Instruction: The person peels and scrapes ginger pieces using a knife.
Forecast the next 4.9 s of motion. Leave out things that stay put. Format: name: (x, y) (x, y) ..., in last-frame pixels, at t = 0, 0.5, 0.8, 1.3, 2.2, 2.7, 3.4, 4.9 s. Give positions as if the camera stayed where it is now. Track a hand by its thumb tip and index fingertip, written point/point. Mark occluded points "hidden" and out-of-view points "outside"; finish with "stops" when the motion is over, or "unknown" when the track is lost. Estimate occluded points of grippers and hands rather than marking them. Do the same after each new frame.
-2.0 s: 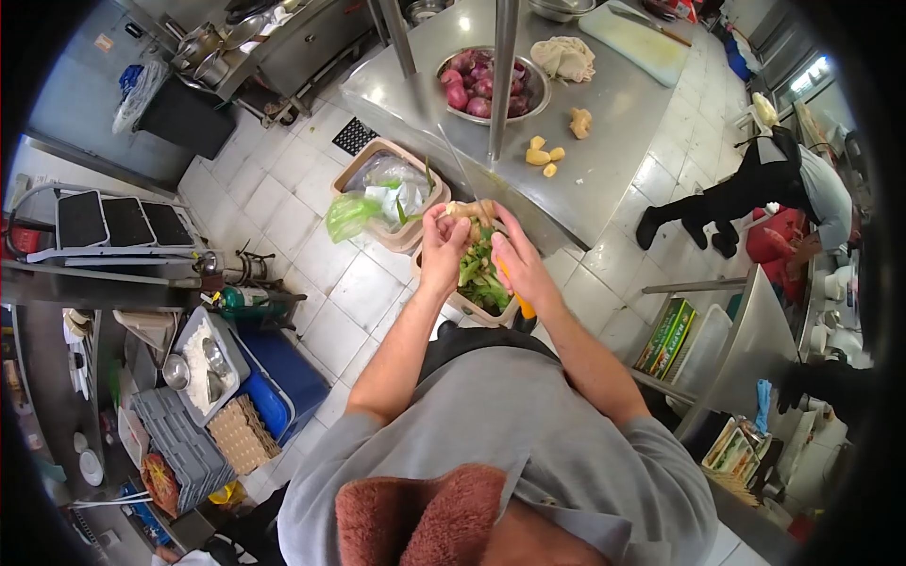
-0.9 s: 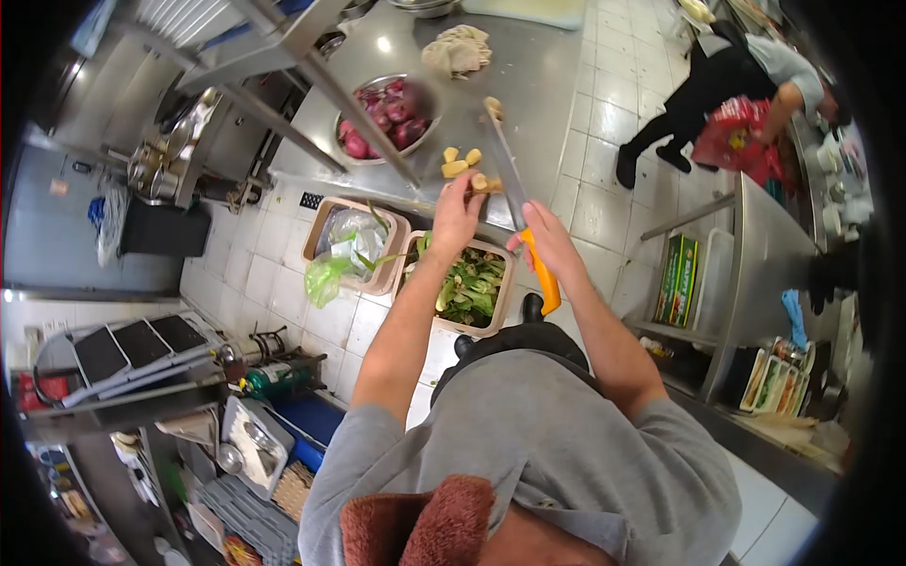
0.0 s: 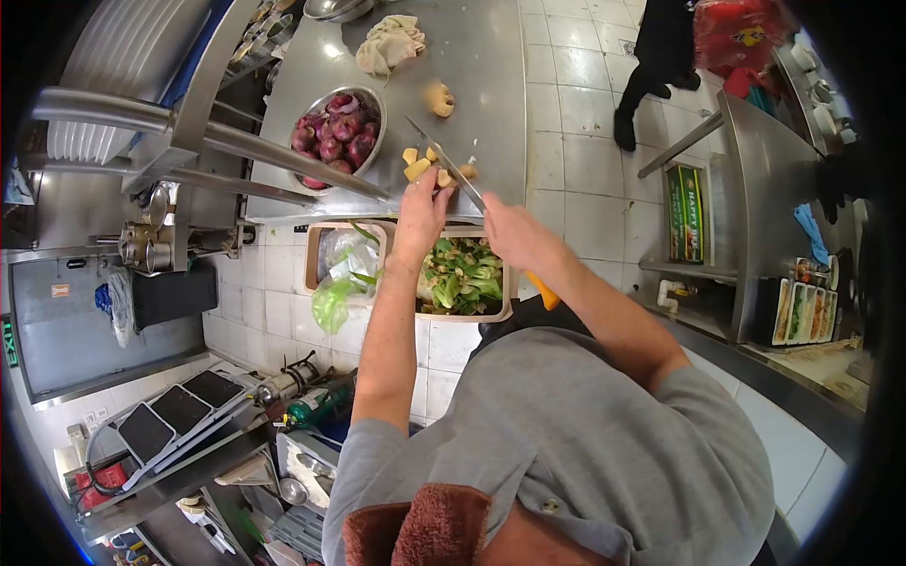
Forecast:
long knife with orange handle: (474, 197) (456, 172) (459, 165) (437, 229) (354, 301) (365, 309) (340, 322) (344, 307)
knobby ginger piece: (444, 178) (442, 177) (433, 174) (390, 262) (391, 314) (357, 321) (343, 329) (373, 299)
left hand: (446, 189)/(438, 169) (445, 189)/(438, 171) (439, 185)/(429, 169) (373, 262)/(382, 244) (379, 311)/(384, 304) (356, 325)/(349, 309) (352, 317)/(336, 315) (358, 297)/(363, 281)
right hand: (487, 221)/(489, 212) (464, 190)/(468, 183) (468, 178)/(471, 176) (449, 255)/(441, 226) (376, 310)/(377, 290) (384, 317)/(374, 288) (375, 334)/(353, 294) (379, 314)/(372, 292)

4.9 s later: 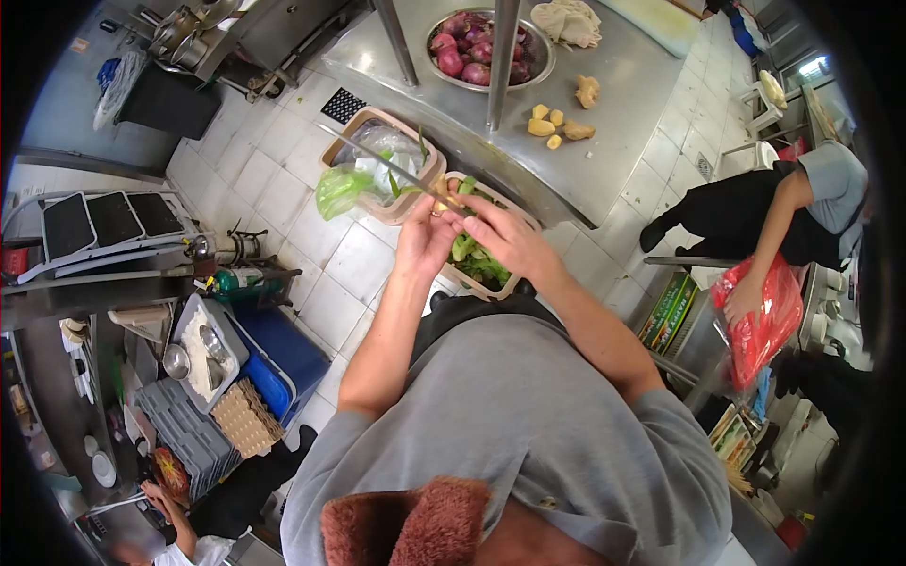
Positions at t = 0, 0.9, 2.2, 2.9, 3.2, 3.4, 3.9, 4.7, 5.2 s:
long knife with orange handle: (428, 190) (408, 220) (423, 192) (471, 207) (420, 190) (416, 190) (421, 192) (423, 194) (469, 209)
knobby ginger piece: (443, 204) (429, 189) hidden (434, 219) (429, 213) (431, 211) (442, 220) (440, 217) (452, 207)
left hand: (432, 192)/(443, 181) (407, 178)/(429, 164) (428, 197)/(443, 190) (412, 205)/(434, 200) (415, 199)/(426, 201) (414, 194)/(422, 200) (423, 197)/(430, 208) (425, 194)/(435, 194) (431, 188)/(442, 182)
right hand: (470, 219)/(462, 196) (452, 253)/(451, 190) (448, 218)/(455, 186) (465, 189)/(460, 201) (457, 217)/(454, 191) (457, 222)/(450, 187) (462, 224)/(455, 196) (465, 231)/(459, 196) (477, 223)/(469, 205)

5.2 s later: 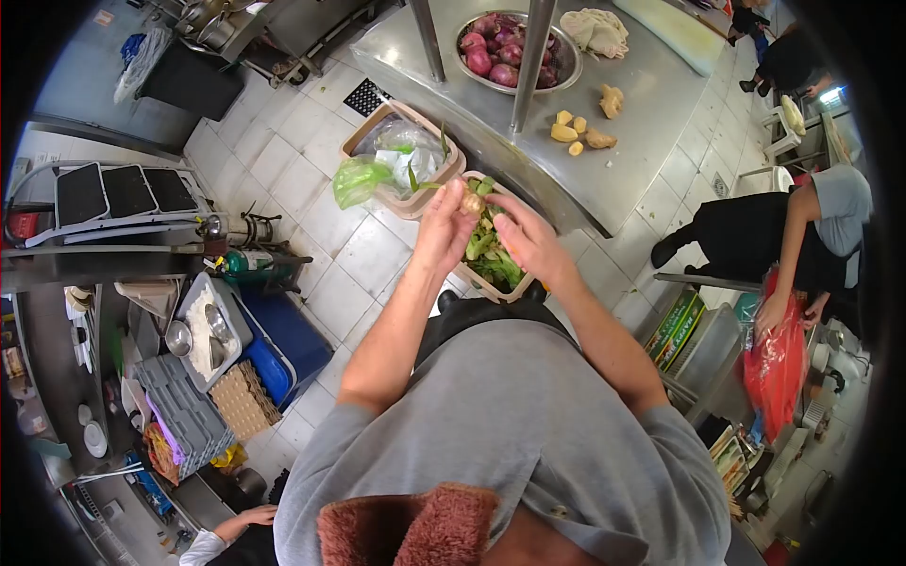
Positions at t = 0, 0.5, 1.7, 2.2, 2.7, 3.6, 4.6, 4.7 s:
long knife with orange handle: (488, 207) (444, 213) (446, 199) (506, 216) (452, 198) (451, 194) (465, 186) (504, 202)
knobby ginger piece: (471, 204) (466, 191) (476, 193) (483, 198) (459, 183) (473, 183) (473, 181) (477, 192)
left hand: (453, 183)/(464, 179) (442, 178)/(470, 175) (456, 181)/(482, 181) (459, 179)/(481, 176) (439, 166)/(464, 167) (449, 167)/(475, 170) stops
right hand: (496, 220)/(489, 203) (488, 248)/(484, 202) (489, 233)/(488, 191) (509, 197)/(500, 181) (487, 234)/(491, 197) (489, 229)/(489, 193) (492, 218)/(488, 186) (511, 204)/(500, 183)

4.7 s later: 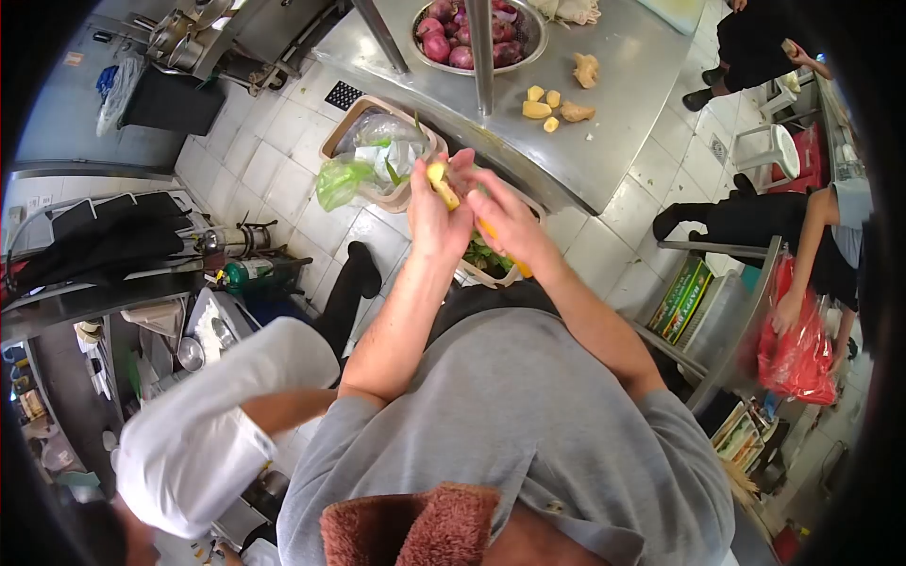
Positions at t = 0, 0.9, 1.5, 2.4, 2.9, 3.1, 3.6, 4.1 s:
long knife with orange handle: (467, 195) (417, 224) (422, 200) (422, 196) (484, 207) (423, 199) (420, 201) (431, 210)
left hand: (416, 164)/(442, 161) (404, 179)/(431, 174) (433, 173)/(453, 176) (423, 170)/(436, 168) (430, 166)/(444, 172) (419, 158)/(442, 168) (426, 159)/(440, 169) (436, 162)/(445, 175)
right hand: (472, 197)/(462, 175) (465, 254)/(456, 204) (464, 236)/(468, 194) (459, 229)/(452, 193) (483, 201)/(475, 187) (470, 231)/(466, 189) (465, 237)/(463, 194) (476, 244)/(467, 201)

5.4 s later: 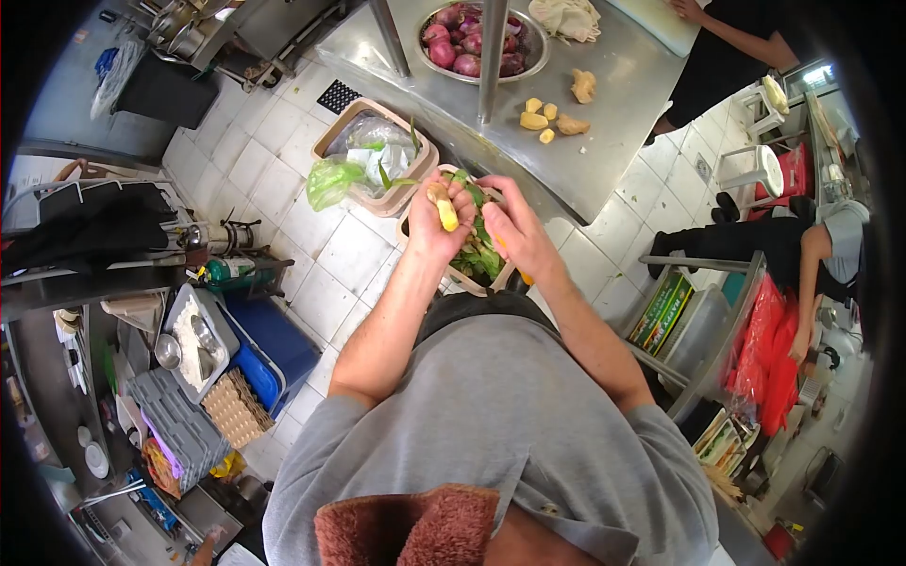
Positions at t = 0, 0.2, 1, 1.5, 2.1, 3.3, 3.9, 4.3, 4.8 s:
long knife with orange handle: (488, 216) (449, 175) (438, 193) (433, 188) (394, 212) (403, 215) (404, 200) (408, 202) (402, 226)
knobby ginger piece: (444, 208) (456, 203) (435, 200) (419, 197) (409, 185) (413, 186) (410, 184) (419, 187) (426, 194)
left hand: (435, 169)/(439, 189) (430, 173)/(448, 176) (443, 200)/(466, 215) (409, 209)/(424, 190) (411, 221)/(411, 198) (415, 212)/(414, 196) (421, 214)/(424, 197) (415, 216)/(427, 195) (422, 224)/(418, 173)
right hand: (480, 214)/(480, 183) (459, 218)/(469, 173) (478, 224)/(474, 187) (462, 233)/(459, 189) (447, 248)/(433, 200) (450, 254)/(447, 197) (450, 238)/(450, 196) (457, 236)/(456, 197) (462, 257)/(447, 211)

